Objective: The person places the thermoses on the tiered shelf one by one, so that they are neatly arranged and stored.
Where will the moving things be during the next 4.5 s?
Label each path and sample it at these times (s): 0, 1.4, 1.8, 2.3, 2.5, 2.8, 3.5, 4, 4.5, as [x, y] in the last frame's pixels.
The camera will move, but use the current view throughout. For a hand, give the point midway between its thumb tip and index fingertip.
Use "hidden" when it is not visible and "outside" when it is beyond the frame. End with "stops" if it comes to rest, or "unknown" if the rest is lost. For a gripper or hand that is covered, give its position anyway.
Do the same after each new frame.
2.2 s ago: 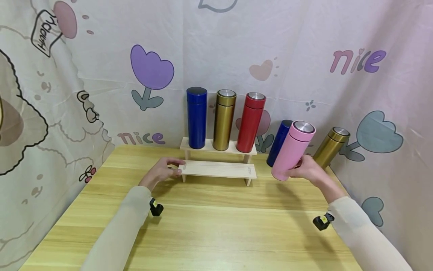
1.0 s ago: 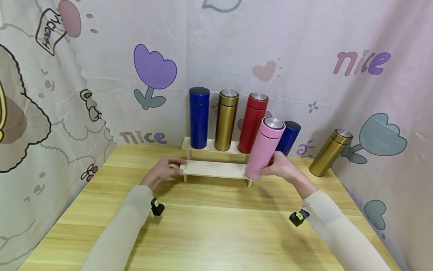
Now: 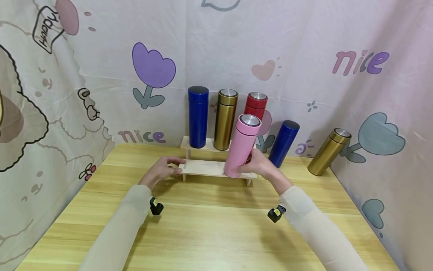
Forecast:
pink thermos: [242, 146] [222, 144] [216, 143] [210, 143] [207, 143] [203, 143] [197, 143] [196, 143] [193, 143]
right hand: [232, 163] [213, 161] [208, 161] [204, 162] [202, 161] [198, 160] [193, 160] [190, 159] [189, 160]

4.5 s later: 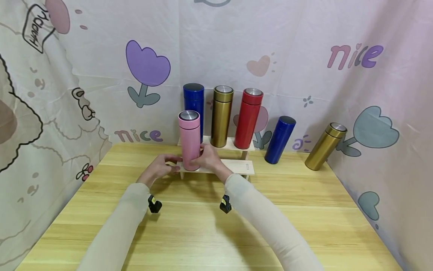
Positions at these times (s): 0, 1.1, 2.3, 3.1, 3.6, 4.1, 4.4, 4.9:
right hand: [186, 158] [187, 160] [203, 158] [232, 158] [248, 154] [263, 154] [270, 156] [279, 156]

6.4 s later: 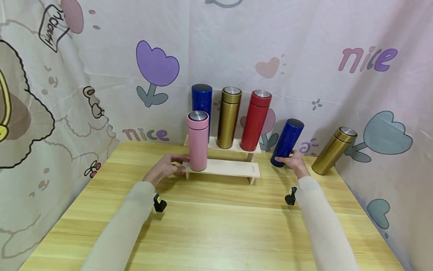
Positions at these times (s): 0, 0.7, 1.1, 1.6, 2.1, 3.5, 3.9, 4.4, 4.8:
blue thermos: [287, 142] [287, 142] [287, 139] [289, 138] [286, 137] [263, 137] [258, 139] [254, 139] [249, 140]
right hand: [281, 155] [279, 154] [278, 150] [279, 149] [275, 148] [255, 152] [250, 152] [245, 154] [241, 154]

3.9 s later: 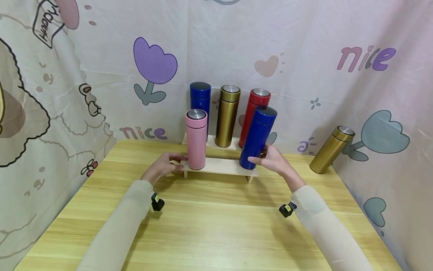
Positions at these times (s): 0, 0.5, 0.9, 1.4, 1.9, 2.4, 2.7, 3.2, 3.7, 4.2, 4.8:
blue thermos: [257, 138] [253, 138] [248, 139] [241, 140] [235, 142] [231, 142] [230, 143] [227, 143] stops
right hand: [249, 151] [243, 153] [240, 153] [234, 155] [227, 156] [224, 156] [222, 156] [220, 155] stops

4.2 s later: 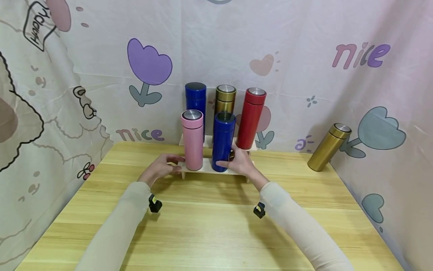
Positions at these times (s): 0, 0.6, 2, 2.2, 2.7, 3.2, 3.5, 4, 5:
right hand: [216, 154] [215, 153] [241, 161] [248, 160] [269, 159] [288, 162] [299, 163] [317, 163] [329, 160]

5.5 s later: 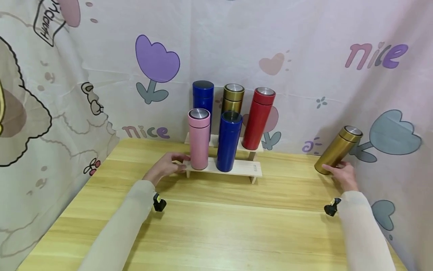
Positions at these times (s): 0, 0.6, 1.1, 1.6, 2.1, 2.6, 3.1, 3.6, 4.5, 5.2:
gold thermos: [338, 151] [338, 150] [337, 151] [338, 151] [331, 149] [325, 148] [317, 147] [308, 145] [295, 143] [282, 142]
right hand: [333, 165] [331, 163] [328, 165] [327, 164] [322, 163] [317, 162] [307, 161] [298, 159] [286, 157] [274, 156]

